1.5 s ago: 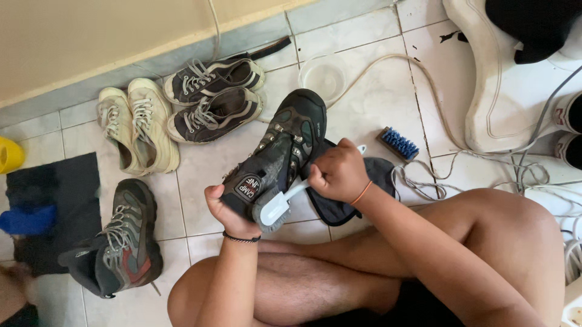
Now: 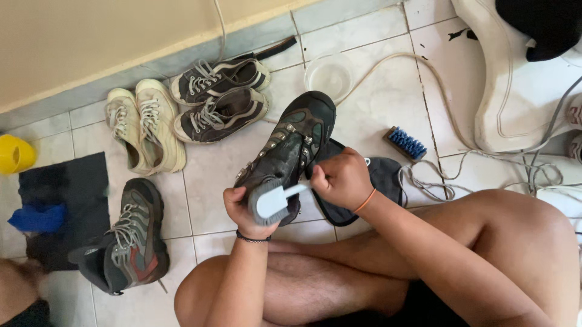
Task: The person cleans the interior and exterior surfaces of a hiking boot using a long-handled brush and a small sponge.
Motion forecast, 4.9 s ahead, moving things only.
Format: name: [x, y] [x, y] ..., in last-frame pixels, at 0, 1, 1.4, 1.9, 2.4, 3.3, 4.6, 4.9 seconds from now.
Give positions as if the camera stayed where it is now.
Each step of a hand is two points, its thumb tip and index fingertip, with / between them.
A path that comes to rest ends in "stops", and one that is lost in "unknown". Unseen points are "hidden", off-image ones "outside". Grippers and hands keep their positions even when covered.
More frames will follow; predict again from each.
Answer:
dark unlaced hiking boot: [287, 154] [284, 153] [280, 154] [276, 149] [264, 151] [266, 147] [264, 165] [267, 171]
pale blue long-handled brush: [296, 190] [303, 173] [313, 152] [293, 196] [306, 163] [302, 172] [322, 124] [336, 121]
left hand: [244, 198]/[263, 171] [244, 196]/[257, 163] [244, 200]/[255, 163] [244, 203]/[253, 188] [228, 199]/[244, 165] [234, 189]/[251, 163] [241, 154]/[248, 123] [245, 179]/[237, 151]
right hand: [315, 173]/[329, 188] [322, 162]/[334, 175] [337, 141]/[347, 157] [310, 180]/[325, 192] [331, 150]/[344, 169] [321, 161]/[331, 174] [344, 139]/[347, 158] [359, 159]/[355, 163]

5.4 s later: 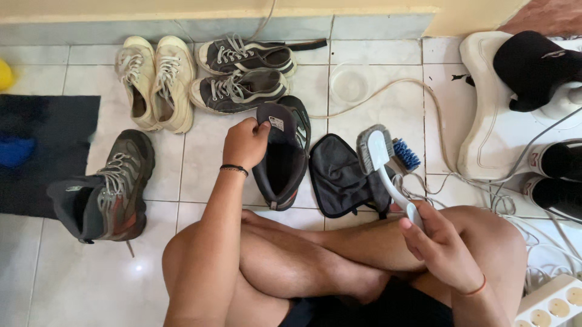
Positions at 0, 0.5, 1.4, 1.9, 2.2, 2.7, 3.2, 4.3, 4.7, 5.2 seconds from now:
dark unlaced hiking boot: [283, 152] [299, 164] [294, 155] [303, 163] [281, 147] [284, 146] [273, 140] [275, 145] [274, 144] [268, 144]
pale blue long-handled brush: [389, 184] [368, 188] [337, 184] [323, 182] [329, 182] [342, 180] [343, 169] [338, 179] [344, 175] [353, 180]
left hand: [267, 128]/[256, 145] [292, 148]/[292, 138] [288, 143]/[295, 145] [286, 139]/[262, 142] [262, 119]/[235, 109] [263, 113]/[239, 94] [250, 108]/[226, 88] [253, 119]/[233, 99] [253, 117]/[234, 98] [246, 116]/[225, 96]
right hand: [405, 227]/[392, 215] [399, 240]/[402, 214] [313, 176]/[307, 161] [332, 197]/[334, 198] [327, 195]/[325, 183] [358, 203]/[344, 186] [367, 200]/[355, 185] [355, 198]/[349, 179] [370, 198]/[362, 179] [390, 202]/[378, 184]

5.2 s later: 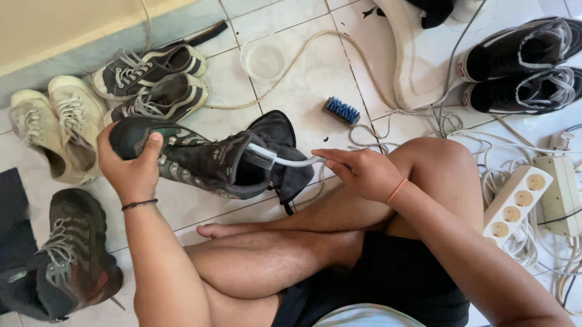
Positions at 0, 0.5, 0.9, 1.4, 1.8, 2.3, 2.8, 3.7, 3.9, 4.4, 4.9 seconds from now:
dark unlaced hiking boot: [195, 159] [198, 157] [198, 156] [193, 158] [195, 162] [198, 159] [184, 162] [189, 164] [185, 164] [182, 134] [204, 180]
pale blue long-handled brush: [289, 163] [278, 162] [278, 159] [287, 161] [295, 165] [276, 185] [290, 191] [270, 200] [268, 194] [305, 142] [299, 144]
left hand: [156, 140]/[123, 129] [165, 135]/[131, 123] [169, 135]/[134, 121] [155, 140]/[125, 130] [157, 143]/[126, 134] [165, 138]/[136, 125] [150, 142]/[118, 133] [160, 140]/[116, 130] [154, 144]/[111, 136] [134, 159]/[109, 170] [177, 204]/[149, 194]
right hand: [330, 170]/[315, 157] [314, 172]/[305, 158] [316, 168]/[307, 154] [327, 170]/[315, 158] [333, 172]/[322, 161] [307, 191]/[296, 178] [329, 184]/[313, 184] [297, 202]/[283, 194] [289, 202]/[276, 193] [337, 150]/[329, 142] [331, 151]/[322, 147]

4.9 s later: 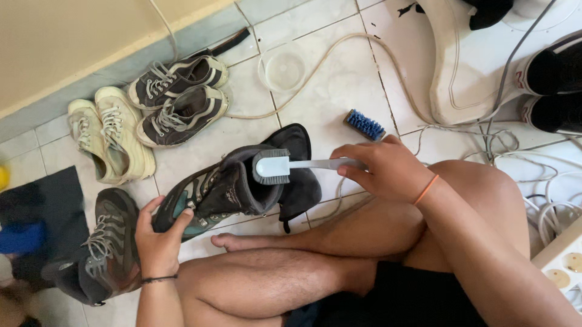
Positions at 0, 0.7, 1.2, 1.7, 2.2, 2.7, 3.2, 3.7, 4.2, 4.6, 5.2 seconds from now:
dark unlaced hiking boot: [216, 191] [237, 187] [235, 184] [240, 185] [232, 186] [237, 184] [238, 184] [244, 188] [229, 185] [223, 186] [227, 178]
pale blue long-handled brush: [307, 164] [294, 164] [310, 148] [309, 153] [326, 136] [303, 160] [318, 157] [331, 166] [333, 169] [317, 170] [294, 182]
left hand: [188, 215]/[165, 203] [195, 216]/[174, 205] [192, 216]/[171, 205] [197, 216]/[174, 203] [185, 217]/[165, 206] [193, 215]/[170, 203] [195, 216]/[172, 203] [200, 216]/[178, 201] [185, 216]/[163, 204] [177, 215]/[156, 204] [186, 203]/[163, 194]
right hand: [342, 174]/[333, 167] [294, 151]/[322, 159] [326, 131]/[345, 137] [303, 147]/[326, 155] [345, 120]/[363, 127] [309, 143]/[329, 146] [333, 137]/[358, 150] [346, 148]/[373, 152] [346, 149]/[376, 156] [330, 151]/[356, 158] [306, 165]/[326, 169]

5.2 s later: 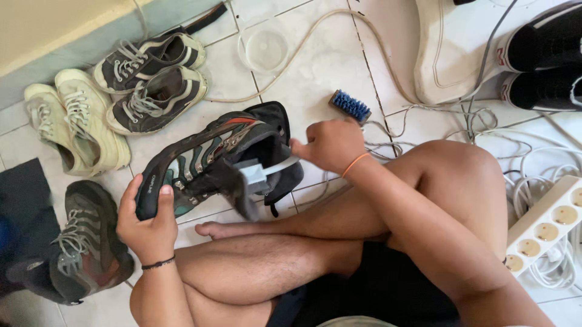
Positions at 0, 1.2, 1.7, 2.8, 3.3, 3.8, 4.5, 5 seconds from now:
dark unlaced hiking boot: [209, 163] [216, 159] [218, 161] [220, 157] [223, 159] [218, 158] [222, 156] [225, 162]
pale blue long-handled brush: [280, 165] [288, 123] [280, 134] [297, 118] [285, 134] [299, 122] [298, 120] [290, 133]
left hand: [166, 192]/[140, 182] [180, 178]/[155, 170] [182, 180]/[158, 171] [183, 180]/[160, 171] [185, 179]/[159, 169] [180, 181]/[158, 171] [186, 180]/[162, 170] [187, 182]/[165, 170]
right hand: [292, 147]/[313, 152] [302, 120]/[329, 119] [293, 128]/[319, 129] [308, 111]/[336, 111] [293, 125]/[318, 125] [307, 115]/[332, 115] [309, 113]/[334, 114] [297, 124]/[323, 123]

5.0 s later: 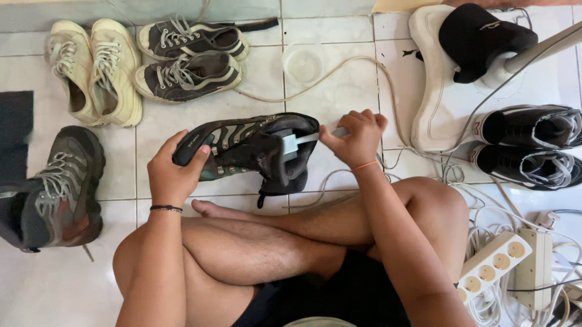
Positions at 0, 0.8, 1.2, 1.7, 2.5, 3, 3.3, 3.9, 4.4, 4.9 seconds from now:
dark unlaced hiking boot: [246, 146] [243, 146] [244, 145] [247, 147] [254, 145] [254, 146] [257, 146] [249, 152] [251, 148] [257, 142]
pale blue long-handled brush: [310, 138] [327, 128] [334, 126] [306, 139] [287, 147] [273, 158] [276, 156] [272, 198] [256, 201] [269, 182]
left hand: [207, 153]/[187, 137] [205, 154]/[185, 140] [205, 153]/[186, 139] [206, 152]/[187, 138] [217, 156]/[192, 141] [226, 172]/[223, 159] [212, 165]/[227, 161] [202, 163]/[214, 176] [204, 165]/[222, 155] [209, 164]/[227, 153]
right hand: [320, 132]/[340, 138] [337, 125]/[357, 131] [346, 122]/[365, 130] [314, 134]/[336, 141] [297, 142]/[319, 148] [283, 153]/[305, 154] [288, 151]/[310, 150] [297, 222]/[289, 198] [284, 230]/[274, 215] [293, 214]/[284, 196]

